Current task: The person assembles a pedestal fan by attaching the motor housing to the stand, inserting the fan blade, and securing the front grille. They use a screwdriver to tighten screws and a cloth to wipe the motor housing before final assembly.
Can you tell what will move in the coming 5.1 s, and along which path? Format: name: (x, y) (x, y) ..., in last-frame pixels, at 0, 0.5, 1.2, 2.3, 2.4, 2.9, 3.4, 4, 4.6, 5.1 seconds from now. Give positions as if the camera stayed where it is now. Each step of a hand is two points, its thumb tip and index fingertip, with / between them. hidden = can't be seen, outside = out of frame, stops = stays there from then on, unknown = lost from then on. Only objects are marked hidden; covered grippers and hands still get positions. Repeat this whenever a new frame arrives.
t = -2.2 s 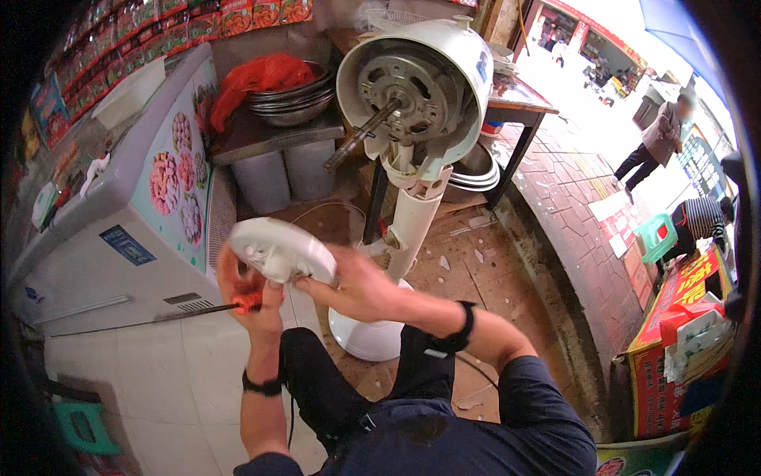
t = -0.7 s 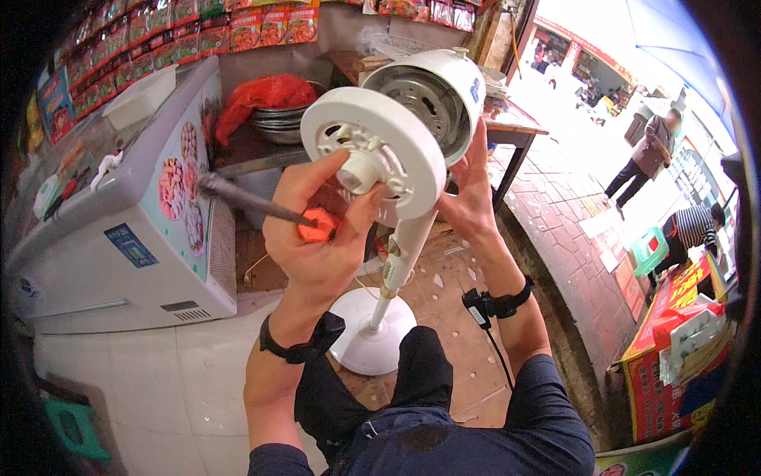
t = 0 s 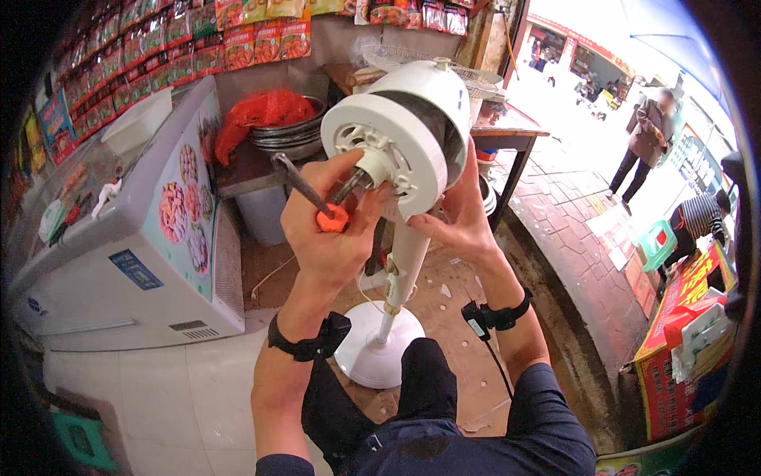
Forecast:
round white plastic motor cover: (383, 155) (403, 132) (404, 140) (325, 177) (333, 167) (358, 154) (345, 155) (345, 153) (349, 151) (357, 151)
orange-handled screwdriver: (326, 212) (363, 190) (347, 183) (276, 229) (276, 225) (297, 203) (284, 204) (288, 201) (290, 202) (304, 194)
white pedestal fan body: (411, 236) (416, 231) (423, 227) (397, 226) (397, 227) (406, 222) stops
left hand: (385, 186)/(359, 152) (395, 176)/(378, 135) (408, 178)/(377, 141) (332, 188)/(297, 163) (333, 183)/(299, 159) (365, 177)/(334, 149) (346, 168)/(318, 142) (348, 164)/(318, 139) (353, 165)/(321, 141) (382, 186)/(327, 136)
right hand: (410, 220)/(466, 126) (419, 202)/(477, 119) (479, 162)/(475, 111) (438, 136)/(407, 117) (438, 135)/(405, 120) (452, 132)/(416, 121) (445, 134)/(411, 117) (443, 135)/(410, 117) (469, 100)/(399, 101) (466, 103)/(404, 102)

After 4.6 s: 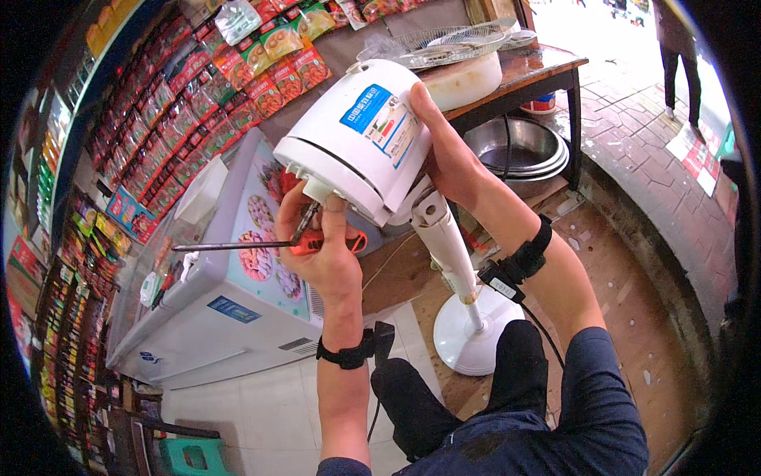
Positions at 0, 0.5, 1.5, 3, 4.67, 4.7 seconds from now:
round white plastic motor cover: (329, 183) (335, 182) (343, 173) (416, 125) (453, 108) (464, 102)
orange-handled screwdriver: (293, 244) (302, 234) (319, 223) (352, 190) (353, 229) (352, 238)
white pedestal fan body: (434, 221) (434, 222) (435, 224) (445, 221) (459, 211) (464, 207)
left hand: (334, 196)/(305, 184) (363, 206)/(310, 177) (392, 206)/(316, 161) (380, 182)/(341, 135) (372, 217)/(334, 179) (371, 228)/(338, 190)
right hand: (419, 81)/(372, 109) (418, 85)/(378, 108) (423, 96)/(396, 111) (463, 150)/(464, 120) (460, 144)/(452, 130) (469, 140)/(463, 124)

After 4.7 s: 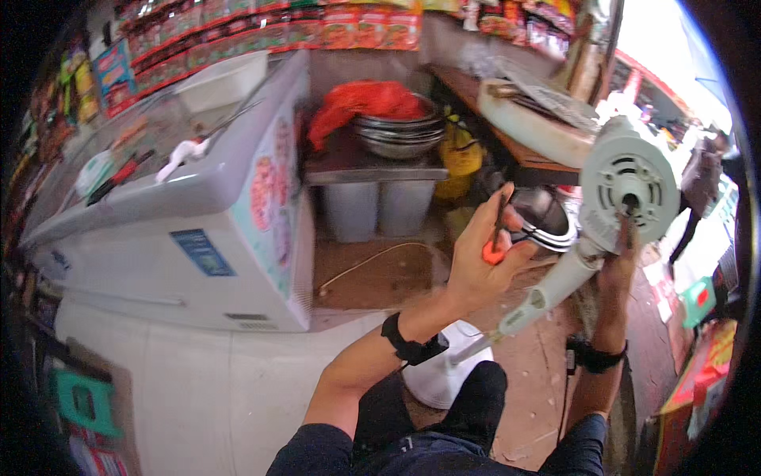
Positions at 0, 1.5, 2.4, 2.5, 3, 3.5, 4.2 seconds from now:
round white plastic motor cover: (630, 188) (617, 302) (627, 301) (627, 301) (629, 308) (633, 313) (627, 299)
orange-handled screwdriver: (495, 245) (150, 174) (144, 164) (150, 169) (137, 156) (168, 162) (165, 148)
white pedestal fan body: (579, 262) (568, 303) (573, 306) (573, 305) (571, 308) (566, 315) (567, 306)
left hand: (530, 246)/(506, 184) (162, 179)/(160, 181) (149, 179)/(149, 179) (153, 179)/(152, 179) (149, 161)/(147, 163) (173, 173)/(173, 172) (178, 119)/(188, 114)
right hand: (623, 218)/(611, 198) (602, 320)/(601, 314) (596, 326)/(593, 327) (595, 326)/(593, 327) (602, 334)/(598, 338) (609, 339)/(604, 346) (617, 317)/(607, 325)

